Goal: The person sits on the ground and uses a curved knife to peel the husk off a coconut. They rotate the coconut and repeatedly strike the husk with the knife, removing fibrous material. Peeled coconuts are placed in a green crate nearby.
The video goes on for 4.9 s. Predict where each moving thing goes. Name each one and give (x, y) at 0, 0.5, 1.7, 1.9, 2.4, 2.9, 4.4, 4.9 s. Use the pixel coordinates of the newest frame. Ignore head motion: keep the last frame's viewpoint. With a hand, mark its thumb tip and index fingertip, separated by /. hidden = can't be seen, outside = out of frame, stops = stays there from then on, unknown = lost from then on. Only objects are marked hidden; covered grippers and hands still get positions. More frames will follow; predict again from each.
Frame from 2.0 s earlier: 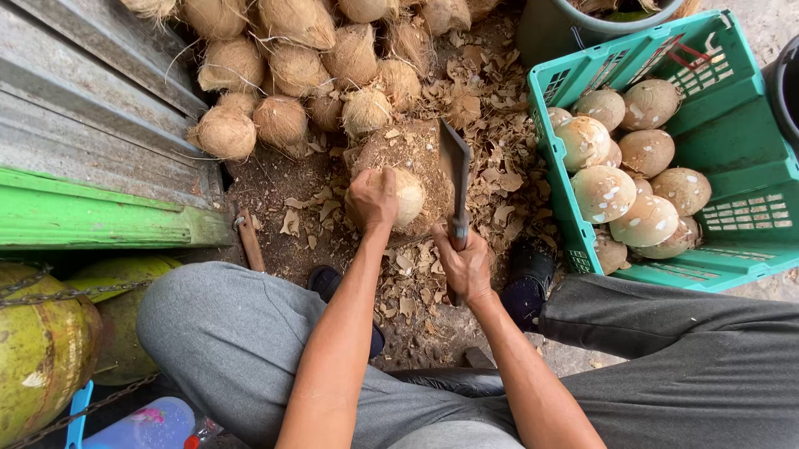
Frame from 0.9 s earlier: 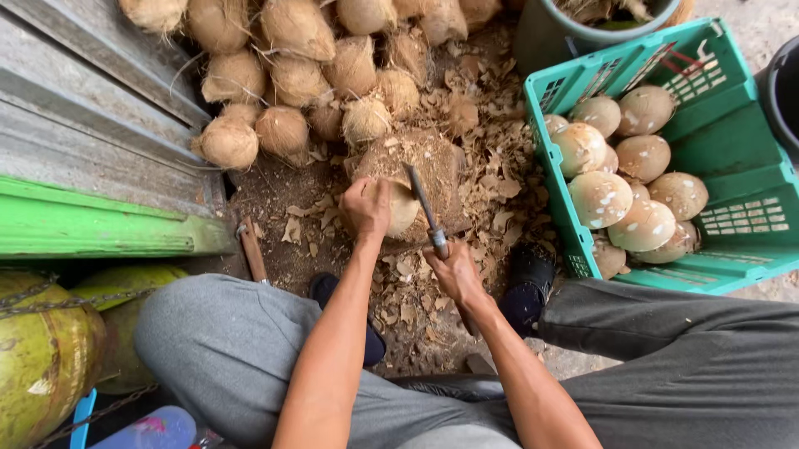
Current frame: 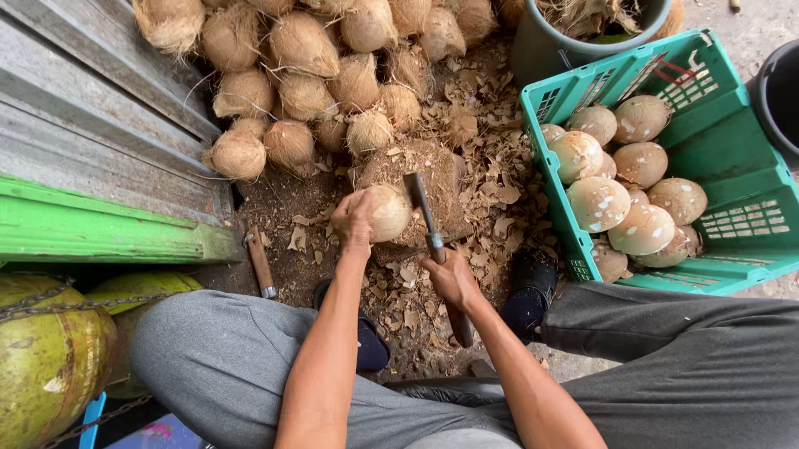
left hand: (372, 189)/(363, 188) (377, 191)/(366, 194) (378, 191)/(372, 195) (379, 189)/(369, 191) (380, 188)/(368, 189) (379, 186)/(367, 187) (365, 190)/(339, 199) (376, 193)/(360, 193)
right hand: (421, 259)/(434, 271) (426, 246)/(440, 265) (424, 241)/(434, 263) (428, 254)/(429, 267) (424, 257)/(434, 271) (429, 247)/(441, 264) (433, 269)/(447, 279) (422, 268)/(435, 279)

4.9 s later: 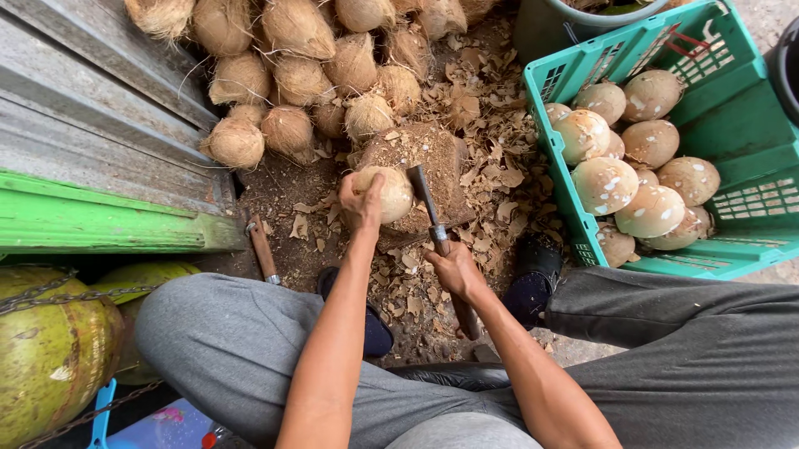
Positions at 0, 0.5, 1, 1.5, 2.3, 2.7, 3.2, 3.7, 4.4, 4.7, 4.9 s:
pale husked coconut: (383, 195) (386, 199) (388, 201) (386, 193) (384, 193) (382, 199) (384, 201) (374, 209) (383, 206) stops
curved knife with wooden handle: (438, 233) (434, 231) (433, 227) (448, 209) (428, 208) (442, 210) (448, 218) (435, 232) (436, 229) (432, 227) (451, 211)
left hand: (374, 176)/(358, 177) (374, 168)/(369, 177) (372, 166)/(373, 179) (374, 167)/(371, 180) (369, 173)/(368, 183) (363, 164)/(360, 185) (373, 174)/(371, 186) (352, 180)/(356, 188) (372, 175)/(369, 184) stops
right hand: (423, 252)/(435, 263) (421, 242)/(436, 262) (422, 244)/(430, 260) (428, 227)/(431, 243) (414, 227)/(430, 247) (423, 228)/(434, 245) (429, 226)/(441, 250) (420, 244)/(437, 259) (423, 237)/(441, 257) (416, 240)/(434, 259) (428, 229)/(441, 250)

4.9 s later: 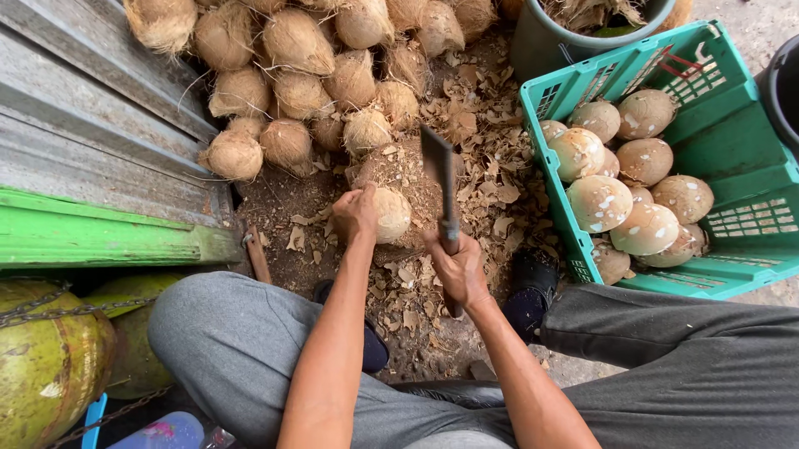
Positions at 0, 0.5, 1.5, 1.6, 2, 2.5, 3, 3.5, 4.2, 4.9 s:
curved knife with wooden handle: (449, 223) (461, 224) (424, 244) (429, 239) (426, 250) (431, 239) (436, 230) (428, 239) (442, 227) (425, 238)
left hand: (370, 191)/(367, 197) (369, 188)/(369, 205) (370, 183)/(370, 196) (370, 188)/(370, 204) (366, 188)/(366, 202) (358, 190)/(354, 207) (359, 192)/(358, 207) (356, 187)/(356, 201) (363, 188)/(362, 202) (365, 185)/(365, 202)
right hand: (427, 240)/(439, 262) (439, 236)/(445, 254) (414, 255)/(415, 266) (414, 248)/(427, 268) (421, 263)/(433, 275) (419, 253)/(437, 268) (426, 244)/(439, 264) (422, 246)/(432, 264) (419, 244)/(435, 264) (413, 249)/(427, 269)

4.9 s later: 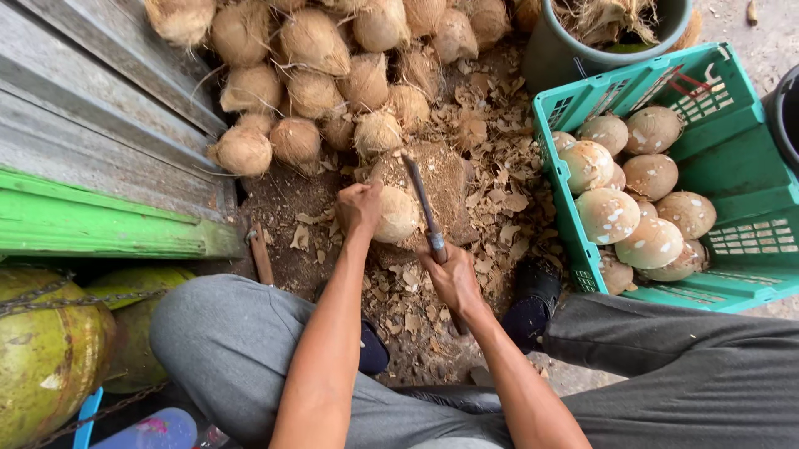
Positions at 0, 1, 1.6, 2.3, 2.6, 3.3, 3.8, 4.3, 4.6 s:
curved knife with wooden handle: (434, 239) (439, 246) (449, 237) (434, 254) (453, 237) (453, 225) (447, 230) (443, 236) (432, 246)
right hand: (421, 250)/(434, 270) (425, 261)/(444, 276) (431, 247)/(444, 266) (424, 266)/(429, 271) (439, 250)/(446, 266) (434, 241)/(445, 261) (432, 244)/(447, 265) (431, 257)/(440, 271) (429, 268)/(433, 274)

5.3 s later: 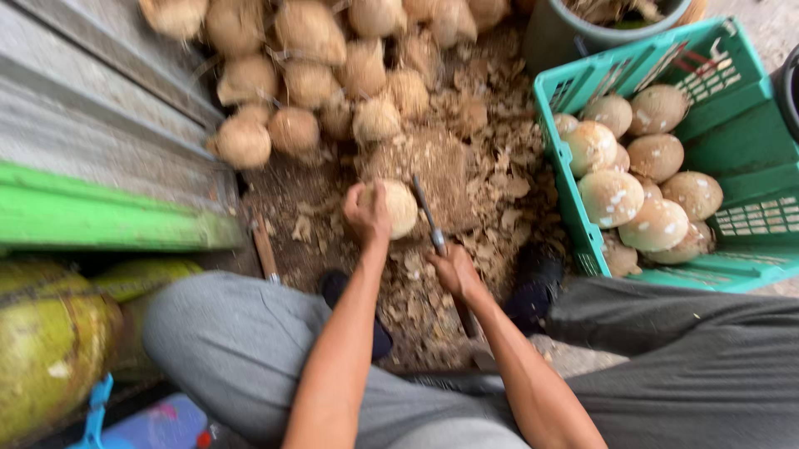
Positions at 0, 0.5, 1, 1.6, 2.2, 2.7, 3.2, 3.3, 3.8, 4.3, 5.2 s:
pale husked coconut: (388, 208) (387, 203) (393, 200) (394, 191) (397, 197) (395, 203) (388, 208) stops
curved knife with wooden handle: (437, 238) (447, 223) (444, 231) (446, 220) (433, 225) (450, 225) (439, 231) (447, 223) (453, 220) (433, 229) (437, 230)
left hand: (379, 175)/(368, 180) (370, 175)/(374, 181) (388, 166)/(371, 169) (388, 161)/(387, 177) (384, 167)/(384, 184) (382, 175)/(380, 192) (395, 180)/(356, 177) (392, 181)/(359, 186) (377, 174)/(374, 181) (380, 173)/(377, 185) (382, 180)/(375, 186)
right hand: (429, 253)/(441, 264) (436, 241)/(441, 249) (432, 242)/(449, 259) (431, 232)/(442, 251) (427, 232)/(442, 250) (436, 238)/(447, 253) (432, 245)/(438, 252) (432, 240)/(442, 252) (436, 232)/(441, 249) (423, 242)/(427, 259) (430, 253)/(436, 266)

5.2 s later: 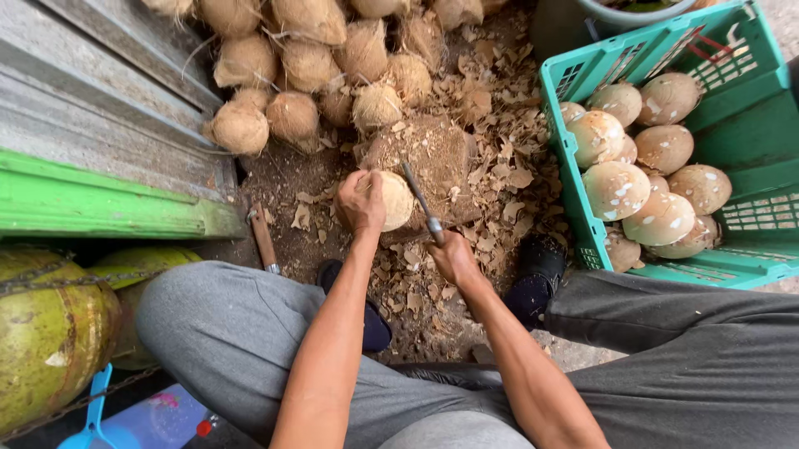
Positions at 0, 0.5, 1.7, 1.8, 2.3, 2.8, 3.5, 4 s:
curved knife with wooden handle: (433, 226) (454, 210) (431, 230) (423, 235) (435, 230) (441, 214) (432, 230) (437, 234)
left hand: (378, 175)/(371, 181) (373, 178)/(369, 185) (376, 189)/(365, 187) (374, 190)/(363, 186) (379, 185)/(367, 175) (372, 198)/(357, 188) (381, 184)/(367, 176) (380, 191)/(366, 183)
right hand: (427, 248)/(432, 262) (433, 226)/(442, 246) (418, 243)/(433, 259) (416, 245)/(435, 259) (421, 245)/(435, 256) (428, 226)/(442, 247) (423, 239)/(437, 258) (427, 246)/(443, 259)

